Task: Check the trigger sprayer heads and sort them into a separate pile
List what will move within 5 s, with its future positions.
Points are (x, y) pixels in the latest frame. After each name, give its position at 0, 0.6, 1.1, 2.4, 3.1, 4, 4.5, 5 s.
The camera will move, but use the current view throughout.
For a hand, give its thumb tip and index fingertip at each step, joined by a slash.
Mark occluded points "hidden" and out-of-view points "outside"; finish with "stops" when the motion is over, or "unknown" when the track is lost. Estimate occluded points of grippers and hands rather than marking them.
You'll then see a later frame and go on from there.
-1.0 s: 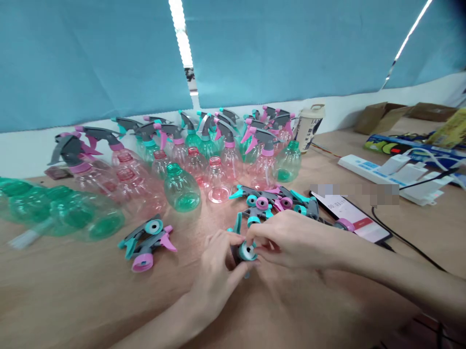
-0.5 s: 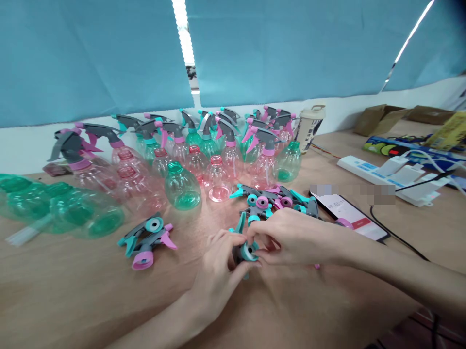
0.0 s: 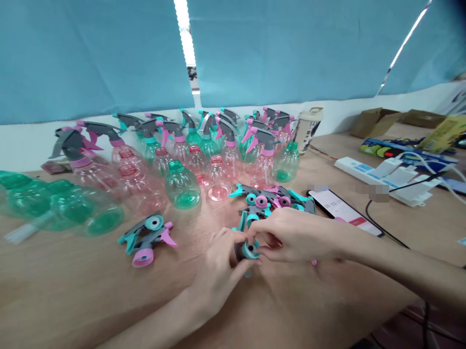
teal and gray trigger sprayer head: (245, 248) (243, 246) (248, 246) (242, 244) (243, 247) (249, 253) (182, 252) (165, 249)
left hand: (254, 257)/(250, 247) (247, 253)/(247, 247) (253, 255)/(256, 241) (246, 248)/(246, 242) (247, 251)/(245, 248) (254, 258)/(251, 251) (188, 259)/(188, 239) unknown
right hand: (262, 254)/(264, 251) (253, 252)/(252, 249) (262, 247)/(251, 232) (244, 246)/(247, 229) (247, 244)/(250, 234) (251, 257)/(246, 242) (291, 255)/(284, 240) (299, 244)/(289, 226)

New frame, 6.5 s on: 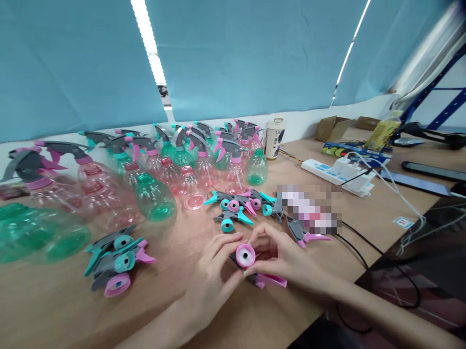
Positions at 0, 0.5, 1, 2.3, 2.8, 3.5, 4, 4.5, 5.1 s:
pink and gray trigger sprayer head: (249, 262) (225, 256) (218, 259) (219, 255) (220, 255) (203, 240) (189, 244) stops
left hand: (246, 268)/(249, 251) (229, 253)/(225, 253) (229, 257)/(223, 251) (222, 259)/(224, 252) (227, 260)/(228, 252) (219, 240)/(211, 233) (210, 246)/(201, 240) (212, 246)/(204, 238) (212, 245)/(204, 236)
right hand: (249, 275)/(252, 249) (244, 288)/(231, 259) (232, 334)/(227, 256) (223, 275)/(225, 261) (225, 269)/(230, 263) (213, 234)/(220, 241) (196, 245)/(204, 245) (195, 225)/(204, 227) (204, 234)/(210, 232)

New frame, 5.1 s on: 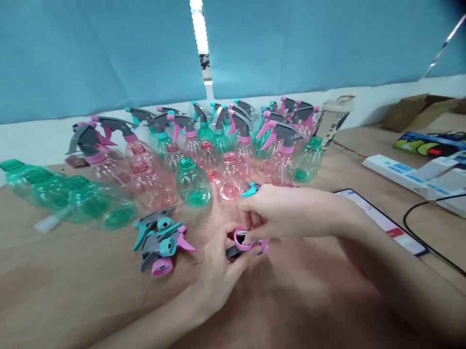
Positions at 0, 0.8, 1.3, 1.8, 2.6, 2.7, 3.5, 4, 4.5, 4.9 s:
pink and gray trigger sprayer head: (241, 243) (245, 246) (245, 246) (242, 245) (242, 250) (243, 250) (243, 250) (239, 253) (241, 253) (244, 253)
left hand: (257, 246)/(247, 233) (258, 248)/(248, 237) (257, 249)/(247, 238) (256, 248)/(247, 239) (259, 250)/(249, 257) (262, 252)/(250, 255) (258, 253)/(243, 243) (252, 250)/(243, 247) (252, 252)/(245, 249) (257, 254)/(247, 250)
right hand: (254, 235)/(262, 235) (260, 233)/(259, 236) (265, 233)/(269, 239) (267, 233)/(270, 244) (264, 241)/(266, 255) (265, 238)/(269, 253) (265, 238)/(273, 249) (254, 240)/(263, 259) (260, 244)/(270, 262) (268, 242)/(273, 255)

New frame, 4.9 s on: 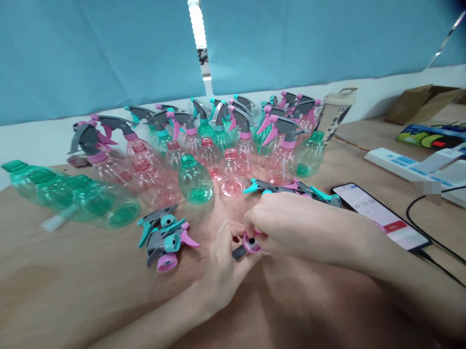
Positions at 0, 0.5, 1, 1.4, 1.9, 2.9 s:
pink and gray trigger sprayer head: (248, 246) (247, 246) (252, 252) (229, 241) (156, 236) (163, 224)
teal and gray trigger sprayer head: hidden hidden hidden (273, 224) (272, 221) (252, 243)
left hand: (260, 248)/(250, 244) (261, 248)/(250, 243) (264, 254)/(255, 248) (231, 242)/(234, 218) (168, 243)/(168, 228) (251, 242)/(250, 230)
right hand: (271, 236)/(276, 248) (271, 232)/(280, 248) (269, 240)/(282, 251) (286, 207)/(278, 210) (288, 221)/(260, 223) (267, 245)/(255, 228)

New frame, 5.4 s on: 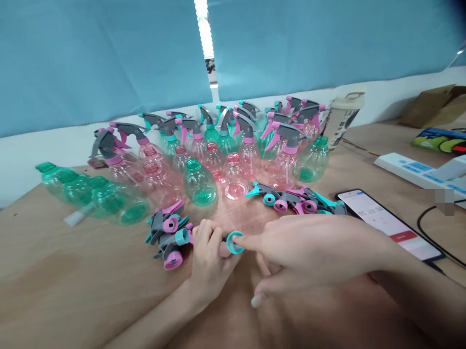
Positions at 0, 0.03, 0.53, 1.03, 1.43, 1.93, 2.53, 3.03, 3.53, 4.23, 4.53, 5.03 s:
teal and gray trigger sprayer head: (234, 243) (234, 242) (239, 244) (240, 244) (240, 243) (243, 247) (242, 248) (246, 249) (247, 252) (249, 253) (250, 254) (251, 257)
left hand: (240, 240)/(232, 244) (240, 239)/(232, 242) (242, 241)/(236, 240) (240, 239)/(236, 243) (238, 237)/(236, 241) (250, 242)/(239, 243) (250, 240)/(239, 244) (259, 249)/(246, 241) (263, 254)/(245, 248) (263, 253)/(245, 249) (263, 255)/(246, 250) (264, 259)/(248, 254)
right hand: (257, 305)/(243, 262) (256, 298)/(241, 258) (259, 302)/(244, 261) (266, 304)/(257, 260) (258, 292)/(256, 253) (247, 236)/(249, 242) (248, 236)/(252, 245) (247, 228)/(250, 232) (248, 232)/(258, 242) (263, 238)/(275, 247) (259, 235)/(271, 243) (262, 240)/(267, 250)

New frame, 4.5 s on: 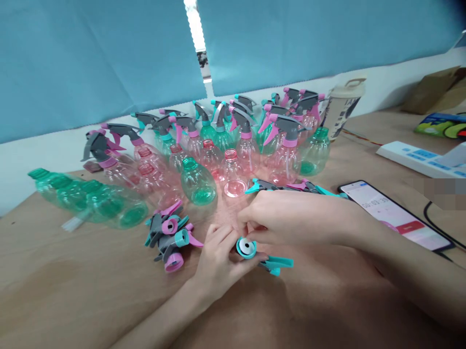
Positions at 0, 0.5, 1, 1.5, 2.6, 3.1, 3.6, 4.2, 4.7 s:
pink and gray trigger sprayer head: (167, 224) (167, 224) (167, 224) (167, 224) (167, 224) (167, 224) (157, 232) (144, 242) (147, 234)
teal and gray trigger sprayer head: (252, 254) (253, 257) (255, 257) (255, 257) (254, 262) (197, 251) (192, 231) (175, 241) (178, 247)
pink and gray trigger sprayer head: (177, 256) (177, 256) (177, 256) (177, 256) (177, 256) (177, 256) (177, 256) (149, 309) (156, 304)
left hand: (266, 254)/(247, 249) (267, 258)/(250, 253) (268, 259)/(250, 252) (266, 256)/(249, 251) (265, 259)/(248, 258) (206, 248)/(199, 231) (187, 230)/(187, 220) (150, 280)/(170, 248) (185, 259)/(180, 230)
right hand: (260, 234)/(273, 242) (264, 239)/(269, 249) (266, 240)/(276, 246) (271, 241)/(282, 249) unknown

